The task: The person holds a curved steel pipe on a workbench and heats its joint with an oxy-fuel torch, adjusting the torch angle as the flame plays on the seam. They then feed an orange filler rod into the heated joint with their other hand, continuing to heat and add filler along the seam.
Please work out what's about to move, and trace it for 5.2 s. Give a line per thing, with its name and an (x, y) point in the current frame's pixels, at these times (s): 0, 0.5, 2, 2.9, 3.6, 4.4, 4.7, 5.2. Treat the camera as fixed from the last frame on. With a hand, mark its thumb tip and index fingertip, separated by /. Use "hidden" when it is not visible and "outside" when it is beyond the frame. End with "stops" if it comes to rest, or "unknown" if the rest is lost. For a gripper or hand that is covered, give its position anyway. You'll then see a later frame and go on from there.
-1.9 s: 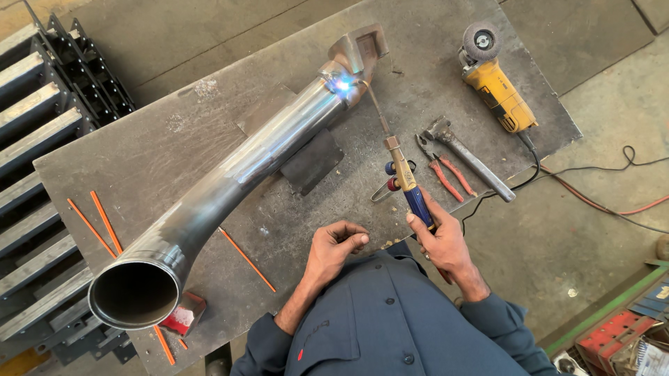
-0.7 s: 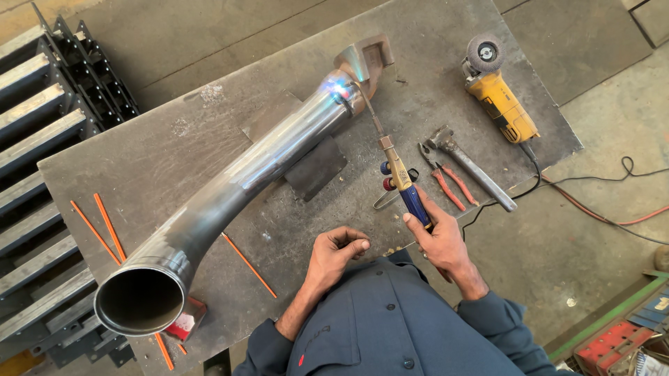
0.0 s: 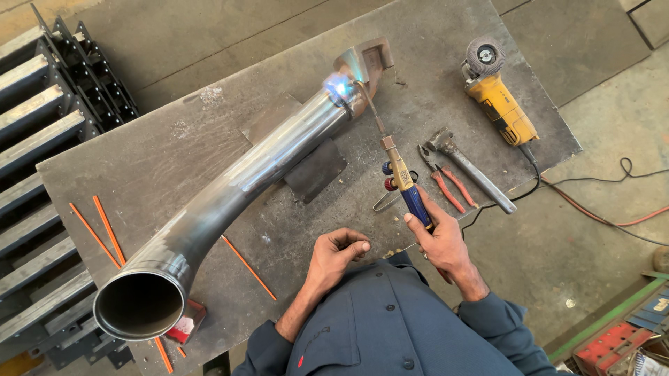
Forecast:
oxy-fuel torch with blue handle: (399, 169) (396, 166) (401, 170) (405, 175) (402, 172) (406, 181) stops
right hand: (407, 217)/(416, 185) (402, 210)/(412, 179) (407, 217)/(414, 185) (411, 225)/(419, 192) (409, 220)/(417, 187) (414, 229)/(422, 197) stops

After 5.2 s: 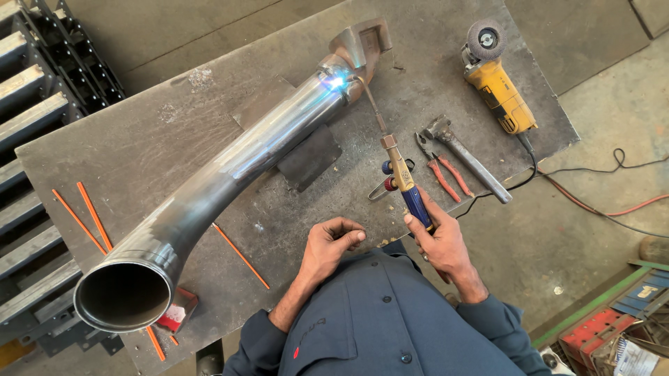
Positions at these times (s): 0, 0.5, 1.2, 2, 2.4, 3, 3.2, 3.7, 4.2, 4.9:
right hand: (407, 220)/(416, 186) (412, 221)/(421, 188) (412, 219)/(421, 187) (405, 209)/(415, 177) (402, 206)/(412, 173) (401, 208)/(412, 174) (401, 208)/(412, 174) (401, 210)/(411, 176) (405, 215)/(413, 181) (409, 215)/(418, 182)

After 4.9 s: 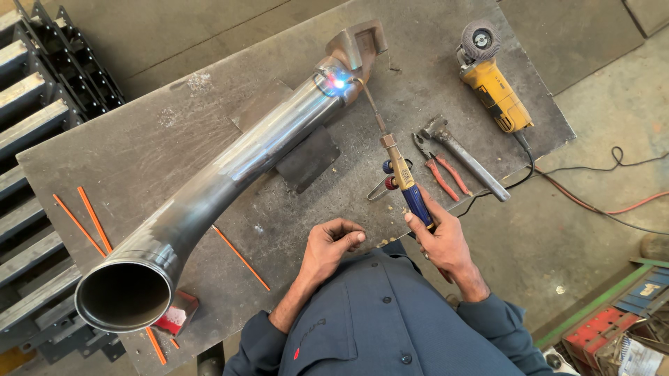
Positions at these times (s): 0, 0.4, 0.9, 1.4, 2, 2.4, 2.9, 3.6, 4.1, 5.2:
oxy-fuel torch with blue handle: (399, 168) (399, 165) (397, 161) (393, 158) (396, 164) (398, 166) (441, 144) (497, 138) (500, 137) (454, 96)
left hand: (361, 235)/(362, 234) (361, 236)/(362, 235) (360, 236)/(361, 234) (360, 235)/(360, 233) (361, 234)/(362, 232) (358, 233)/(358, 231) (326, 181)/(324, 178) (333, 65)/(333, 62) (331, 64)/(324, 61) (155, 308)/(147, 313)
right hand: (407, 217)/(415, 184) (407, 214)/(416, 181) (404, 211)/(414, 178) (400, 207)/(410, 174) (403, 213)/(412, 181) (403, 216)/(412, 186) (437, 203)/(441, 171) (477, 202)/(477, 175) (479, 202)/(480, 173) (457, 158)/(449, 134)

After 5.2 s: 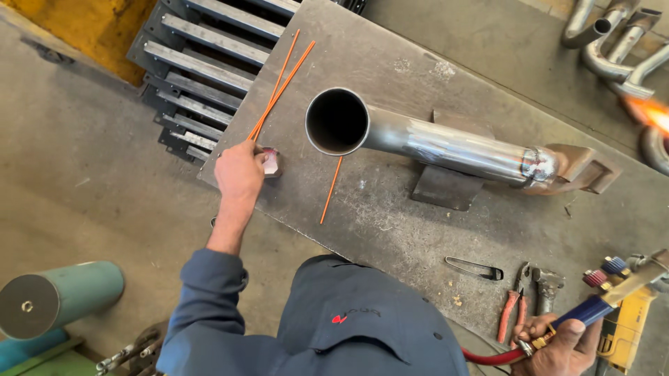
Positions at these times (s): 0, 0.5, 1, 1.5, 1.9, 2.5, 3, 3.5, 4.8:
oxy-fuel torch with blue handle: (632, 284) (637, 293) (640, 295) (593, 285) (537, 286) (532, 285) (508, 284) (509, 267) (510, 272)
long orange filler rod: (276, 98) (270, 107) (273, 108) (174, 30) (218, 17) outside (350, 240) (351, 235) (371, 205)
left hand: (266, 155)/(259, 152) (249, 127)/(238, 119) (253, 129)/(245, 124) (198, 71)/(183, 40) (240, 100)/(242, 84) (304, 225)/(306, 219) (364, 268)/(347, 258) (420, 245)/(393, 256) (421, 229)/(403, 237)
right hand: (580, 324)/(583, 302) (583, 327)/(596, 308) (583, 332)/(594, 311) (541, 315)/(557, 299) (496, 321)/(528, 307) (488, 319)/(516, 307) (467, 319)/(495, 310) (469, 302)/(498, 293) (468, 304)/(495, 297)

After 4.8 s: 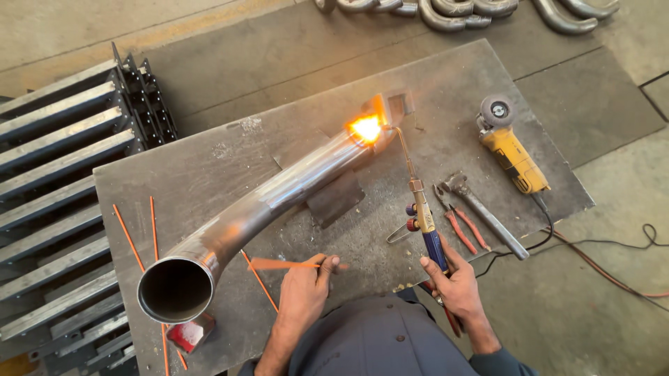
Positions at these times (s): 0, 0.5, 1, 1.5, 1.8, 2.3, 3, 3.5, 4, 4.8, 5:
oxy-fuel torch with blue handle: (423, 210) (422, 207) (422, 217) (410, 199) (413, 207) (418, 216) stops
long orange filler rod: (298, 265) (300, 245) (290, 252) (288, 253) (289, 252) (294, 252) (295, 250) (296, 250) (291, 256) (267, 281) (264, 242)
left hand: (335, 256)/(334, 271) (330, 246)/(326, 264) (329, 252)/(325, 270) (328, 250)/(325, 268) (329, 250)/(324, 270) (332, 251)/(326, 272) (331, 249)/(325, 269) (333, 251)/(326, 269) (333, 254)/(327, 273) (310, 254)/(317, 260) (269, 234)/(286, 225)
right hand: (422, 262)/(434, 233) (421, 258)/(433, 230) (422, 269)/(435, 239) (410, 248)/(422, 217) (413, 255)/(425, 225) (419, 266)/(431, 235) (419, 265)/(431, 235) (419, 268)/(431, 237) (419, 259)/(429, 228) (418, 258)/(429, 227) (421, 264)/(432, 233)

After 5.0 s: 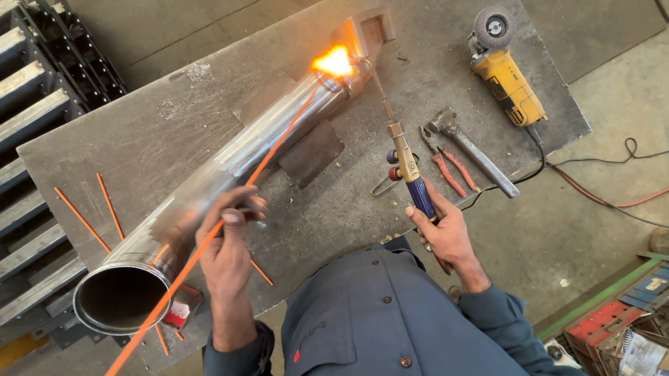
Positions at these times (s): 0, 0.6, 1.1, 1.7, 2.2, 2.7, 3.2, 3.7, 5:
long orange filler rod: (228, 217) (234, 223) (239, 231) (242, 230) (240, 233) (239, 234) (238, 233) (239, 233) (239, 225)
left hand: (231, 208)/(252, 193) (244, 204)/(253, 188) (256, 204)/(266, 191) (262, 200)/(272, 189) (259, 203)/(269, 190) (257, 204)/(267, 193) (257, 203)/(267, 190) (259, 200)/(269, 188) (256, 197)/(265, 183)

